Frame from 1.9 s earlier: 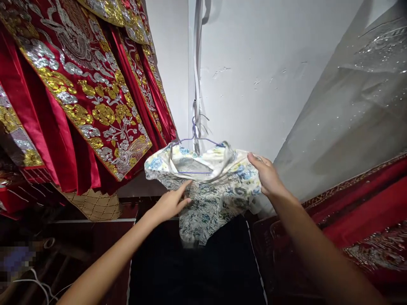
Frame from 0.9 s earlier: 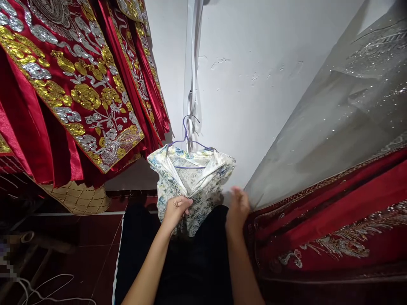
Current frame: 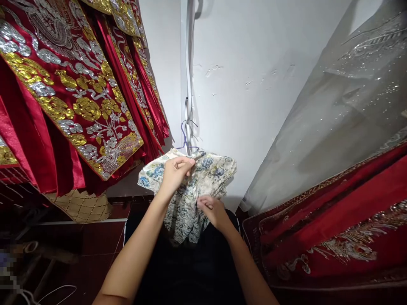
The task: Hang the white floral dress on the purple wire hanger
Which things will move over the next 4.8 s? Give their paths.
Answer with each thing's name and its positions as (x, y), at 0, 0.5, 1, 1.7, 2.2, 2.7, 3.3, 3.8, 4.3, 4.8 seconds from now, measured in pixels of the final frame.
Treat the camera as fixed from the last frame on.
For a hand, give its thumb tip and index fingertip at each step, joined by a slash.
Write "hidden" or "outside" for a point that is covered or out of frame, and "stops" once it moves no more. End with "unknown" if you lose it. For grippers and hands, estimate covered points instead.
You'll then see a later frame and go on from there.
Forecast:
white floral dress: (189, 190) (187, 194) (200, 192) (188, 196) (180, 220) (202, 209) (204, 230) (178, 213) (186, 206) (194, 194)
purple wire hanger: (186, 146) (186, 146) (186, 146) (186, 146) (186, 146) (186, 146) (186, 146) (186, 146) (197, 156) (190, 149)
left hand: (197, 161)/(194, 165) (192, 170)/(189, 175) (181, 168)/(175, 170) (155, 159)/(155, 161) (154, 193)/(153, 192) (220, 225)/(219, 215) (191, 232)/(185, 237) (157, 213)/(150, 215) (166, 168)/(171, 160) (157, 154)/(154, 155)
right hand: (197, 203)/(196, 204) (193, 164)/(192, 166) (268, 166)/(263, 171) (232, 197)/(237, 201) (199, 196)/(198, 196) (218, 188)/(213, 207) (214, 214)/(209, 216) (196, 176)/(193, 176) (209, 184)/(207, 189) (237, 161)/(236, 164)

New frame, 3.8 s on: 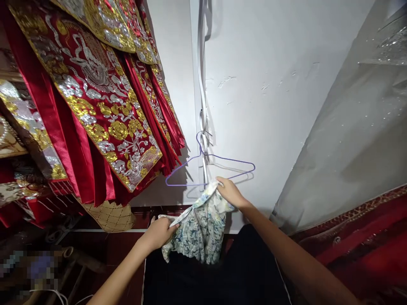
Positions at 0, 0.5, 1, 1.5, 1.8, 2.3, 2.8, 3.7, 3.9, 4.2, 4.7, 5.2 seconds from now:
white floral dress: (200, 227) (209, 221) (217, 208) (207, 206) (221, 196) (213, 281) (184, 253) (207, 208) (210, 196) (205, 209) (198, 204) (198, 204)
purple wire hanger: (207, 166) (219, 168) (212, 161) (205, 160) (198, 151) (215, 231) (195, 222) (224, 163) (214, 152) (203, 169) (209, 166) (209, 166)
left hand: (179, 226)/(172, 229) (186, 180)/(190, 172) (177, 167)/(173, 168) (174, 169)/(170, 179) (185, 163)/(180, 164) (204, 177)/(217, 187) (208, 183)/(214, 189) (190, 180)/(196, 185) unknown
right hand: (216, 187)/(214, 187) (233, 197)/(231, 201) (262, 170)/(263, 174) (268, 162)/(256, 168) (269, 144)/(251, 151) (215, 215)/(210, 177) (226, 200)/(214, 193) (251, 184)/(243, 166) (248, 174)/(236, 156) (232, 199)/(223, 181) (203, 217)/(205, 225) (204, 223)/(206, 230)

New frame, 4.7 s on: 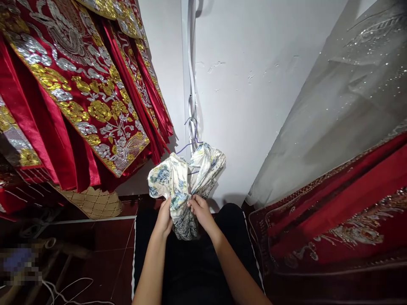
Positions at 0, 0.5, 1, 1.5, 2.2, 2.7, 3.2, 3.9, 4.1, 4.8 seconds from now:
white floral dress: (186, 188) (186, 188) (182, 191) (194, 184) (193, 184) (193, 185) (188, 186) (198, 189) (197, 186) (200, 189)
left hand: (176, 197)/(180, 195) (176, 198)/(181, 195) (159, 197)/(157, 195) (191, 215)/(192, 212) (192, 212)/(192, 215) (194, 213)/(192, 219) (196, 217)/(192, 224) (197, 161)/(199, 161) (174, 154)/(175, 154) (181, 205)/(182, 206)
right hand: (190, 199)/(191, 206) (191, 204)/(192, 210) (192, 207)/(194, 216) (189, 214)/(190, 222) (194, 206)/(192, 214) (197, 198)/(195, 204) (201, 165)/(199, 169) (201, 161)/(199, 165) (199, 173)/(203, 180) (206, 200)/(211, 206)

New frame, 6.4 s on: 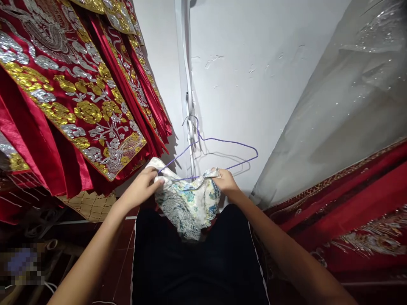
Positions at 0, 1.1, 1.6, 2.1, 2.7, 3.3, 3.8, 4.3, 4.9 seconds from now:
white floral dress: (189, 203) (200, 191) (199, 187) (189, 249) (188, 189) (204, 186) (195, 182) stops
purple wire hanger: (202, 154) (192, 144) (191, 137) (172, 191) (170, 145) (193, 152) (189, 147) stops
left hand: (164, 181)/(157, 187) (180, 149)/(180, 149) (167, 146)/(168, 140) (180, 178)/(187, 181) (150, 154)/(149, 143) (203, 206)/(203, 209) (200, 202)/(203, 195) (192, 202)/(194, 202) (200, 208)/(202, 209)

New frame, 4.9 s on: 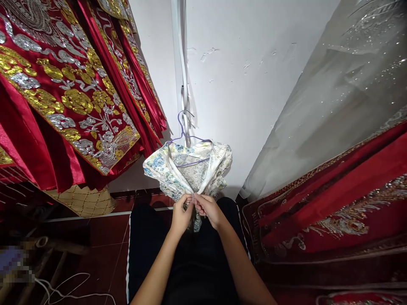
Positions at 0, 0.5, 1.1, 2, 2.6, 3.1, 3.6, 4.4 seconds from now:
white floral dress: (189, 176) (187, 175) (189, 175) (183, 178) (181, 176) (187, 187) (201, 186) (194, 206)
left hand: (194, 201)/(196, 202) (191, 202)/(193, 204) (187, 202)/(189, 203) (190, 192)/(191, 194) (136, 153)/(139, 156) (153, 185)/(154, 183) (207, 198)/(212, 196) (178, 215)/(175, 221)
right hand: (195, 194)/(197, 205) (192, 200)/(193, 208) (188, 199)/(189, 208) (192, 139)/(192, 146) (190, 174)/(194, 182) (194, 195)/(196, 202) (216, 182)/(190, 189) (209, 182)/(203, 170)

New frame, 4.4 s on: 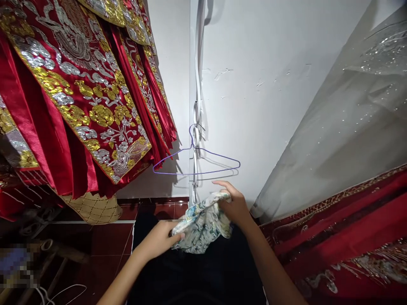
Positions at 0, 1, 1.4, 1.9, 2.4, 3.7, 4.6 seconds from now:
white floral dress: (202, 224) (193, 204) (194, 211) (203, 203) (203, 197) (197, 192) (190, 194)
purple wire hanger: (195, 159) (195, 159) (203, 163) (196, 156) (191, 150) (219, 148) (200, 154)
left hand: (184, 233)/(181, 238) (154, 187)/(150, 189) (168, 169)/(174, 160) (161, 162)/(167, 155) (169, 162)/(171, 157) unknown
right hand: (220, 199)/(213, 185) (217, 183)/(221, 189) (221, 187)/(220, 187) (244, 177)/(244, 179) unknown

